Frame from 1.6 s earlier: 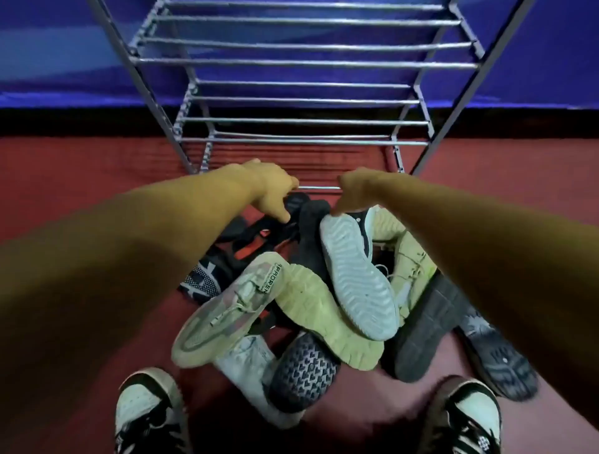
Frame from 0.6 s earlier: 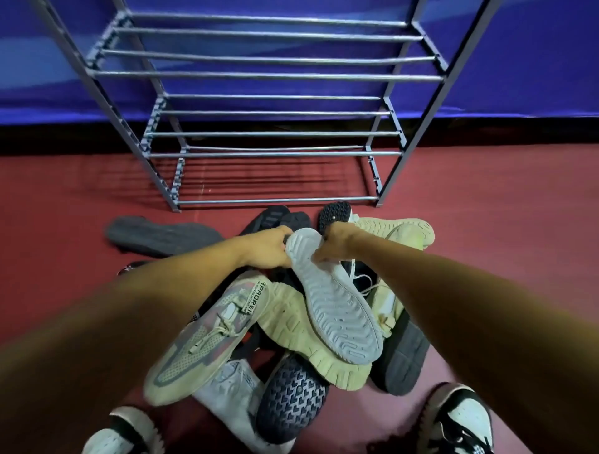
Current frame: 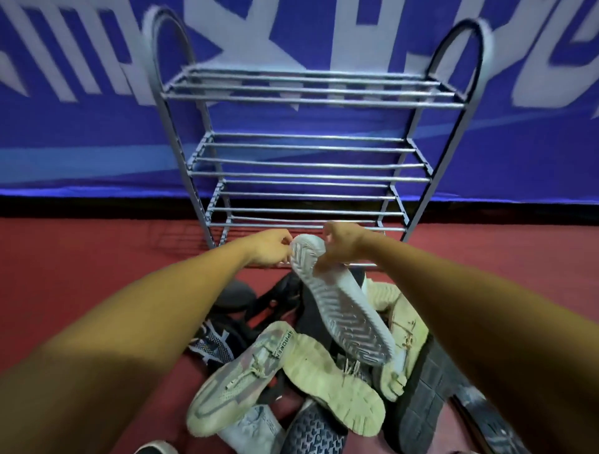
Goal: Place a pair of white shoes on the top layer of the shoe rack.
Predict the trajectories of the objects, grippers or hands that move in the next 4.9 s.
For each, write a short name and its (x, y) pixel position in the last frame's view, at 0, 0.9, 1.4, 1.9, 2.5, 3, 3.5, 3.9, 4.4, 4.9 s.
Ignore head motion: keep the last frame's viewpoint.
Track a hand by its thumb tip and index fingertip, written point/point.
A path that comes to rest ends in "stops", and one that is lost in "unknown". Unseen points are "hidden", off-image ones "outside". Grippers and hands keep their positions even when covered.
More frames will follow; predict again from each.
white sneaker: (341, 301) (250, 171) (230, 121) (215, 110) (193, 85) (198, 84) (199, 75) stops
left hand: (289, 251)/(293, 255) (231, 168)/(232, 193) (205, 131)/(217, 131) (190, 133)/(207, 125) (177, 98)/(182, 98) (180, 86)/(179, 92) (177, 81)/(174, 88) (219, 164)/(213, 173) (285, 322)/(273, 320) (249, 449)/(260, 433)
right hand: (314, 269)/(324, 241) (267, 181)/(267, 146) (262, 109)/(246, 133) (227, 89)/(227, 119) (191, 96)/(190, 117) (195, 91)/(198, 114) (199, 89)/(200, 107) (254, 175)/(266, 186) (311, 311)/(326, 315) (275, 417)/(288, 413)

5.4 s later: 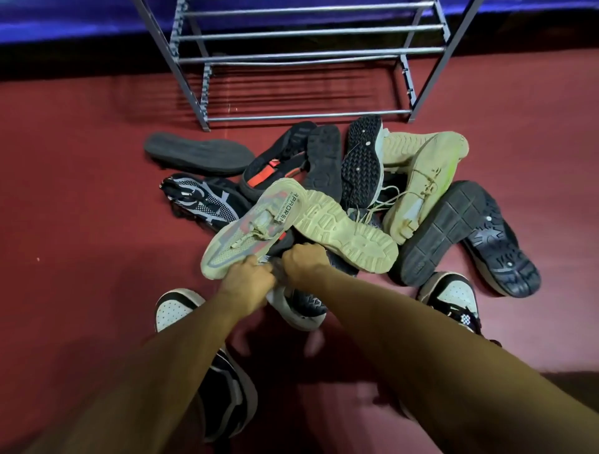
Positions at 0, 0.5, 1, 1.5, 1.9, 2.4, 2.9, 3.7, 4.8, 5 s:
white sneaker: (284, 300) (282, 280) (270, 195) (302, 21) outside outside outside outside outside outside
left hand: (262, 286)/(266, 282) (258, 270)/(256, 264) (248, 173)/(247, 166) outside outside outside outside outside outside outside
right hand: (284, 267)/(289, 263) (289, 246)/(295, 238) (310, 153)/(312, 157) outside outside outside outside outside outside outside/(346, 5)

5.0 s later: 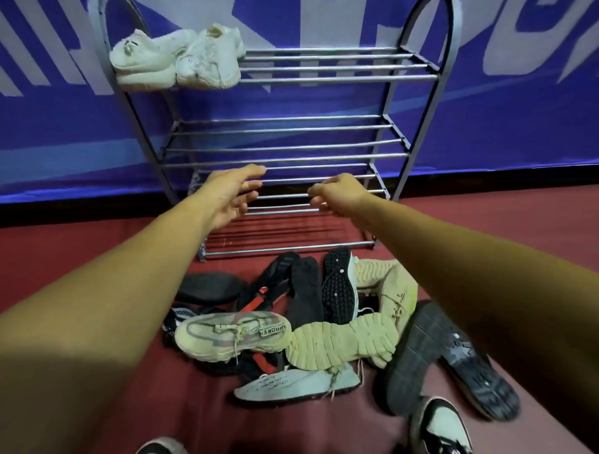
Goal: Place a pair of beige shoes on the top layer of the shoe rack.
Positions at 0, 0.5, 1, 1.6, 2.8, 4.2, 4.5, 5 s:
beige sneaker with pink and gray stripes: (342, 342) (342, 342) (342, 342) (359, 336) (274, 116) (284, 43) (272, 50) (267, 54)
left hand: (266, 169)/(262, 175) (312, 248)/(305, 249) (324, 320)/(318, 313) (325, 340)/(321, 322) (202, 79)/(240, 117) (269, 90)/(270, 89) (268, 86)/(269, 95) (266, 81)/(266, 89)
right hand: (313, 191)/(314, 200) (326, 242)/(330, 247) (337, 316)/(349, 313) (335, 335)/(350, 328) (305, 141)/(309, 120) (282, 73)/(283, 88) (281, 82)/(279, 88) (293, 63)/(284, 81)

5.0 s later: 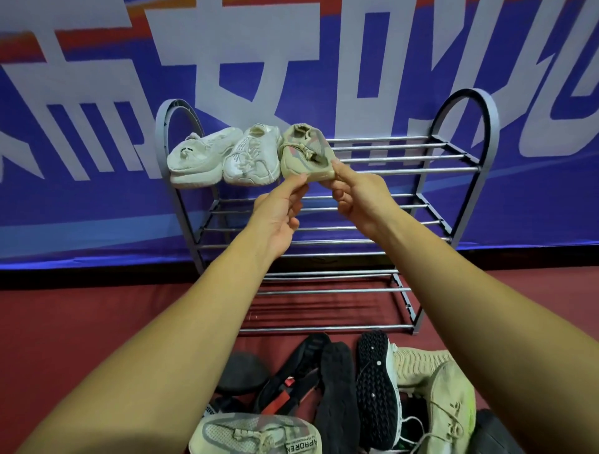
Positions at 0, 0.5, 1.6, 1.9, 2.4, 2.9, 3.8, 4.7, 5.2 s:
beige sneaker with pink and gray stripes: (256, 436) (256, 436) (261, 449) (262, 450) (301, 404) (393, 296) (396, 181) (358, 144) (354, 143)
left hand: (305, 179)/(304, 184) (297, 223)/(295, 228) (266, 427)/(270, 413) (258, 438)/(259, 424) (295, 382)/(297, 372) (378, 271)/(344, 278) (387, 197)/(382, 204) (387, 166)/(377, 171) (387, 161)/(375, 169)
right hand: (332, 163)/(322, 177) (332, 214)/(326, 226) (283, 427)/(289, 416) (283, 412)/(283, 401) (315, 380)/(321, 375) (415, 281)/(421, 276) (429, 191)/(413, 206) (399, 155)/(389, 179) (386, 154)/(378, 177)

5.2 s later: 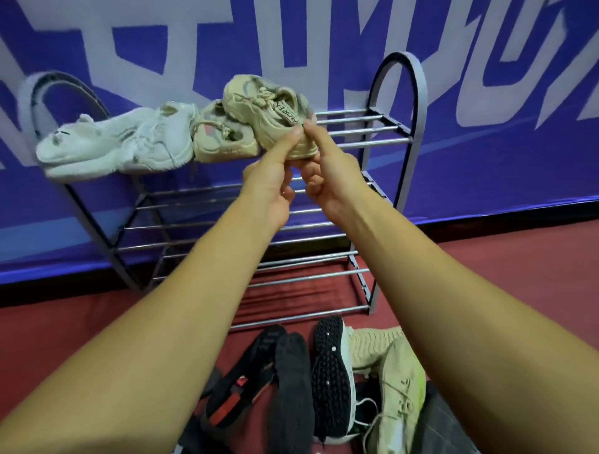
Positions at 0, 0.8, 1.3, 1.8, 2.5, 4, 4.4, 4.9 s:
beige knit sneaker with lime stripe: (400, 398) (400, 398) (400, 398) (400, 398) (398, 406) (368, 149) (367, 137) (343, 129)
left hand: (304, 134)/(297, 145) (294, 165)/(296, 179) (347, 272)/(336, 279) (390, 341)/(379, 337) (403, 358)/(392, 355) (366, 196)/(364, 198) (366, 155)/(360, 171) (306, 131)/(295, 140)
right hand: (303, 126)/(300, 153) (320, 174)/(325, 200) (367, 287)/(382, 298) (407, 339)/(415, 341) (415, 352)/(413, 348) (365, 196)/(368, 216) (384, 168)/(378, 180) (372, 135)/(358, 156)

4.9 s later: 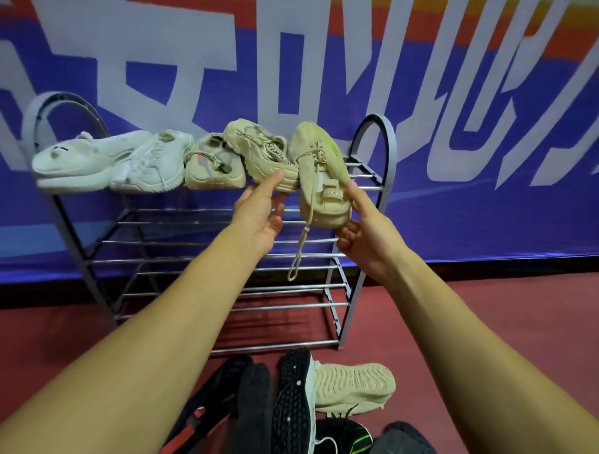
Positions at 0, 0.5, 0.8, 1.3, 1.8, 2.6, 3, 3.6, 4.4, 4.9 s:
beige knit sneaker with lime stripe: (321, 174) (314, 174) (309, 165) (305, 167) stops
beige knit sneaker with lime stripe: (353, 387) (353, 387) (353, 387) (353, 387) (353, 387) (355, 382) (357, 373) (362, 332) (366, 255) (382, 208)
left hand: (288, 173)/(279, 178) (275, 172)/(273, 182) (273, 179)/(267, 187) (283, 223)/(281, 222) (335, 311)/(331, 310) (352, 394)/(346, 362) (351, 390)/(347, 356) (360, 344)/(348, 310) (355, 237)/(359, 246) (355, 200)/(364, 215)
right hand: (345, 184)/(333, 199) (331, 172)/(323, 192) (328, 184)/(324, 192) (330, 186)/(328, 205) (351, 297)/(358, 309) (372, 382)/(378, 370) (385, 370)/(386, 348) (391, 310)/(399, 311) (370, 279)/(359, 261) (389, 225)/(377, 236)

